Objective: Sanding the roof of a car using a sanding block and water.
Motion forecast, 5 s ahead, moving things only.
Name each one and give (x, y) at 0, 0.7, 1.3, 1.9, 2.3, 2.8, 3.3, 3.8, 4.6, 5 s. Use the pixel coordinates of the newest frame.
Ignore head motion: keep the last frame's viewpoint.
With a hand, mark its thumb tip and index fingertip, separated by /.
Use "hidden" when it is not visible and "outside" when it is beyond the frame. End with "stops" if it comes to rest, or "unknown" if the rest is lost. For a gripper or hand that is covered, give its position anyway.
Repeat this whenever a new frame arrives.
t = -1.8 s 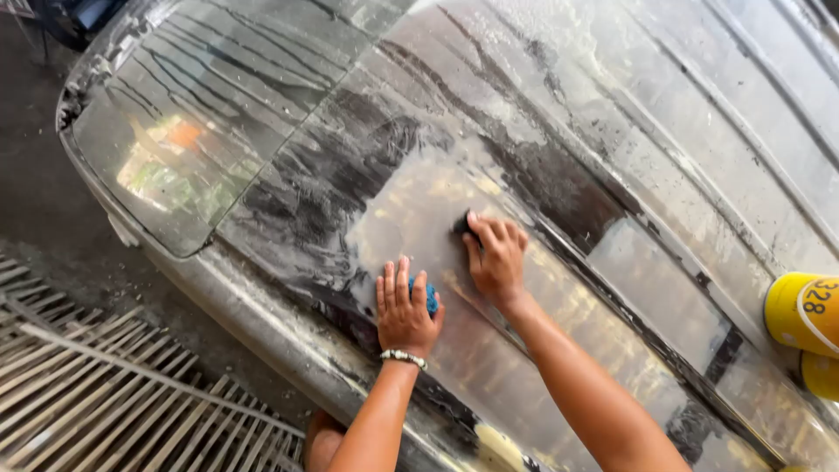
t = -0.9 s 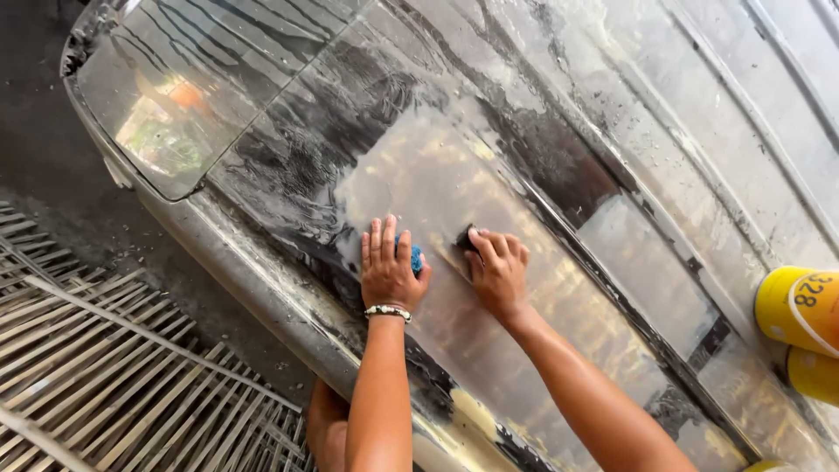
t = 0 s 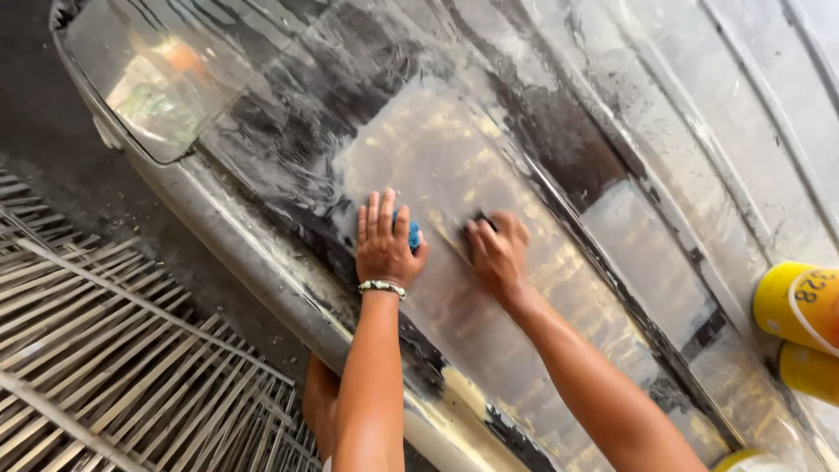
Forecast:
black sanding block: (480, 224) (446, 185) (488, 265) (488, 241) (464, 222) (434, 181) (418, 156) (478, 165) (496, 178) (497, 181)
blue cloth: (409, 233) (410, 231) (415, 227) (415, 226) (430, 230) (429, 233) (429, 231) stops
left hand: (416, 232)/(403, 204) (419, 232)/(405, 203) (426, 232)/(410, 200) (423, 231)/(418, 199) (436, 228)/(424, 193) (435, 230)/(417, 195) (439, 230)/(413, 190) (432, 226)/(414, 189) stops
right hand: (470, 237)/(471, 231) (448, 203)/(449, 183) (488, 282)/(486, 263) (494, 249)/(489, 231) (462, 234)/(460, 216) (429, 199)/(428, 178) (416, 172)/(413, 155) (478, 182)/(478, 162) (495, 196)/(496, 176) (495, 200)/(498, 180)

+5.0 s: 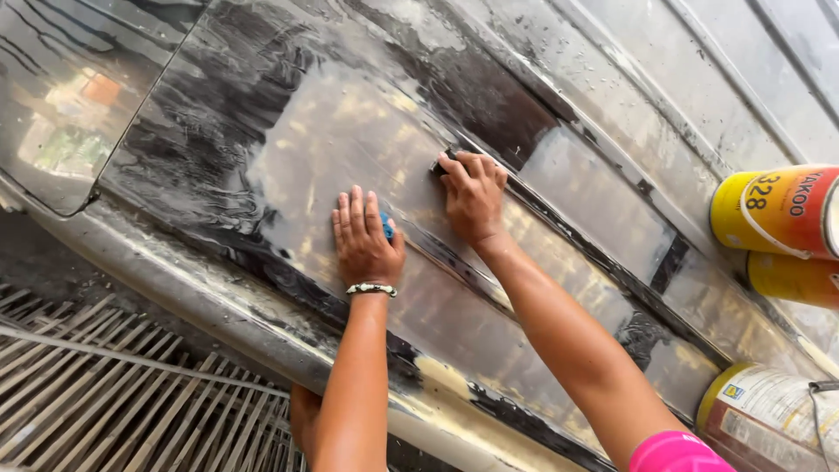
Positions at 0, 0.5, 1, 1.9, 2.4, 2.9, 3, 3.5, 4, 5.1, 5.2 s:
black sanding block: (444, 164) (494, 206) (504, 209) (486, 218) (508, 268) (465, 244) (523, 276) (625, 350) (809, 460) hidden hidden
blue cloth: (385, 227) (387, 222) (391, 226) (385, 226) (386, 224) (386, 225) (381, 219) (515, 298) (660, 384) hidden hidden
left hand: (389, 221)/(367, 191) (395, 222)/(375, 189) (394, 220)/(379, 190) (389, 222)/(374, 196) (391, 220)/(376, 196) (392, 222)/(378, 197) (386, 215)/(372, 191) (475, 205)/(474, 205) (684, 400)/(661, 357) (600, 369)/(594, 358) (608, 393)/(602, 382)
right hand: (448, 183)/(445, 164) (500, 226)/(500, 199) (505, 218)/(502, 192) (486, 228)/(489, 213) (499, 279)/(494, 268) (459, 258)/(453, 245) (518, 290)/(513, 277) (639, 348)/(635, 329) outside/(821, 430) (599, 338)/(588, 332) (602, 350)/(592, 344)

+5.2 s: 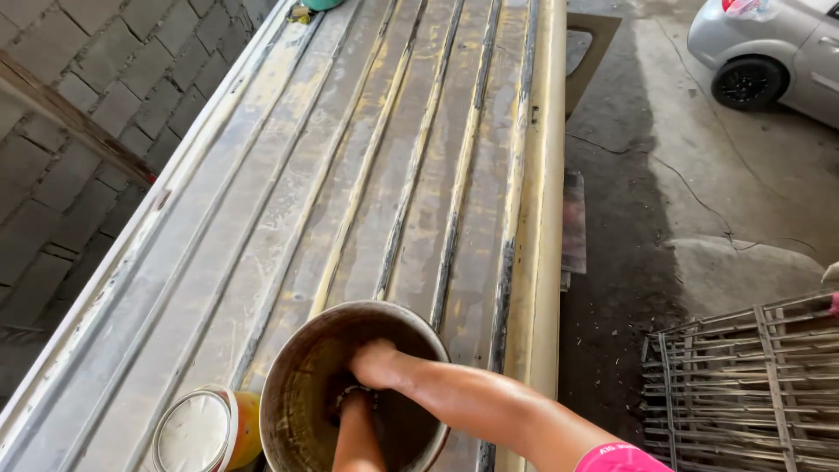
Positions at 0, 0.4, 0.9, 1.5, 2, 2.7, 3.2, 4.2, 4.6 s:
blue cloth: hidden (378, 398) (289, 456) outside outside outside outside outside outside
left hand: (402, 370)/(398, 361) (390, 383)/(392, 368) outside outside outside outside outside outside outside
right hand: (363, 374)/(363, 374) (369, 353)/(357, 346) outside/(239, 470) outside outside outside outside outside outside

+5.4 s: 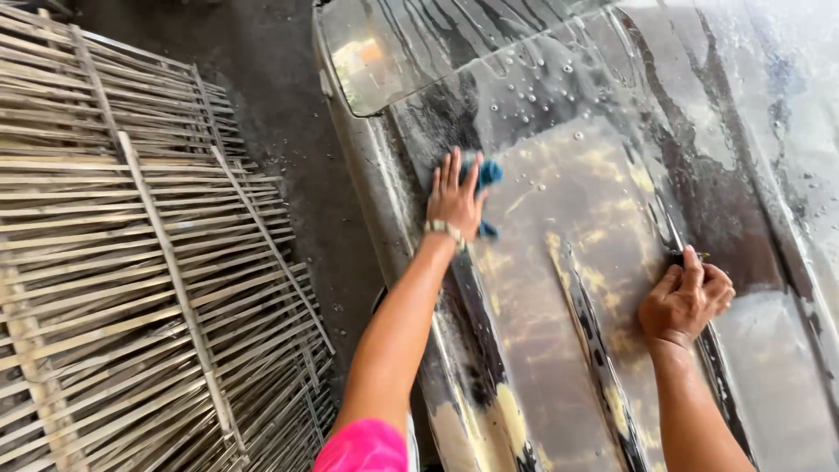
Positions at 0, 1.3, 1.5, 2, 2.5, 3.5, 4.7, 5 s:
black sanding block: (680, 258) (701, 275) (689, 260) (659, 222) (674, 311) (670, 305) stops
blue cloth: (484, 177) (681, 251) (743, 290) (779, 268) (656, 324) (624, 201) (651, 272) (557, 225)
left hand: (487, 189)/(478, 151) (675, 270)/(685, 256) (771, 302)/(743, 309) (798, 290)/(762, 291) (653, 335)/(657, 294) (617, 220)/(640, 172) (633, 282)/(674, 264) (544, 244)/(570, 209)
right hand: (674, 273)/(681, 256) (689, 289)/(704, 279) (684, 254)/(707, 246) (675, 217)/(668, 209) (670, 317)/(679, 305) (668, 320)/(675, 304) stops

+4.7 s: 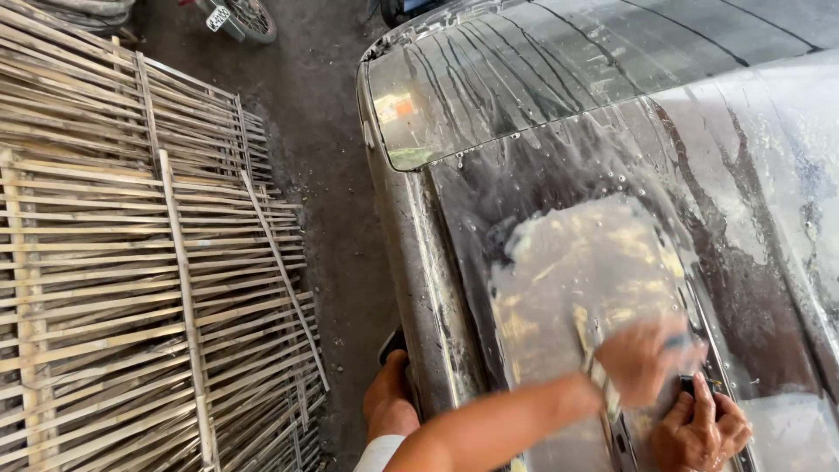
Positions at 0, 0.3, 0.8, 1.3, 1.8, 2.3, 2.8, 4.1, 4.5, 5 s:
black sanding block: (690, 384) (684, 380) (692, 382) (693, 381) (691, 381) (693, 380) (696, 385) outside outside outside
blue cloth: (676, 345) (582, 286) (596, 439) (555, 224) (522, 293) (541, 349) (562, 267) outside outside outside
left hand: (657, 353)/(700, 340) (568, 303)/(596, 272) (589, 459)/(613, 434) (546, 233)/(557, 203) (523, 306)/(517, 267) (539, 362)/(537, 322) (572, 265)/(570, 250) outside outside outside
right hand: (687, 397)/(694, 384) (682, 396)/(690, 383) (687, 399)/(695, 382) (693, 405)/(698, 388) (691, 400)/(693, 384) (691, 404)/(697, 385) (695, 405)/(700, 388) outside outside outside

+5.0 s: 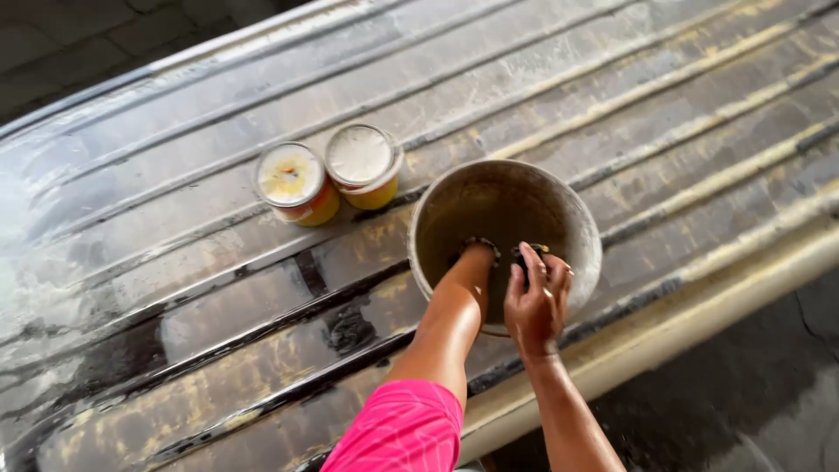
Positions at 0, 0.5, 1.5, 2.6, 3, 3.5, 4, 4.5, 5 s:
black sanding block: (527, 256) (420, 275) (277, 301) (268, 295) (275, 290) (229, 322) (136, 448) (149, 465) (154, 458)
blue cloth: (493, 222) (550, 223) (263, 313) (170, 390) (216, 418) (197, 377) stops
left hand: (531, 230)/(527, 211) (553, 256)/(535, 216) (248, 322)/(229, 310) (164, 407)/(138, 394) (221, 416)/(178, 429) (190, 403)/(159, 413) (206, 456)/outside (208, 453)/(177, 469) (181, 464)/outside
right hand: (516, 265)/(525, 245) (531, 237)/(540, 216) (282, 305)/(268, 294) (278, 301)/(262, 291) (279, 294)/(265, 285) (233, 327)/(218, 316) (153, 452)/(138, 455) (158, 466)/outside (149, 446)/(141, 455)

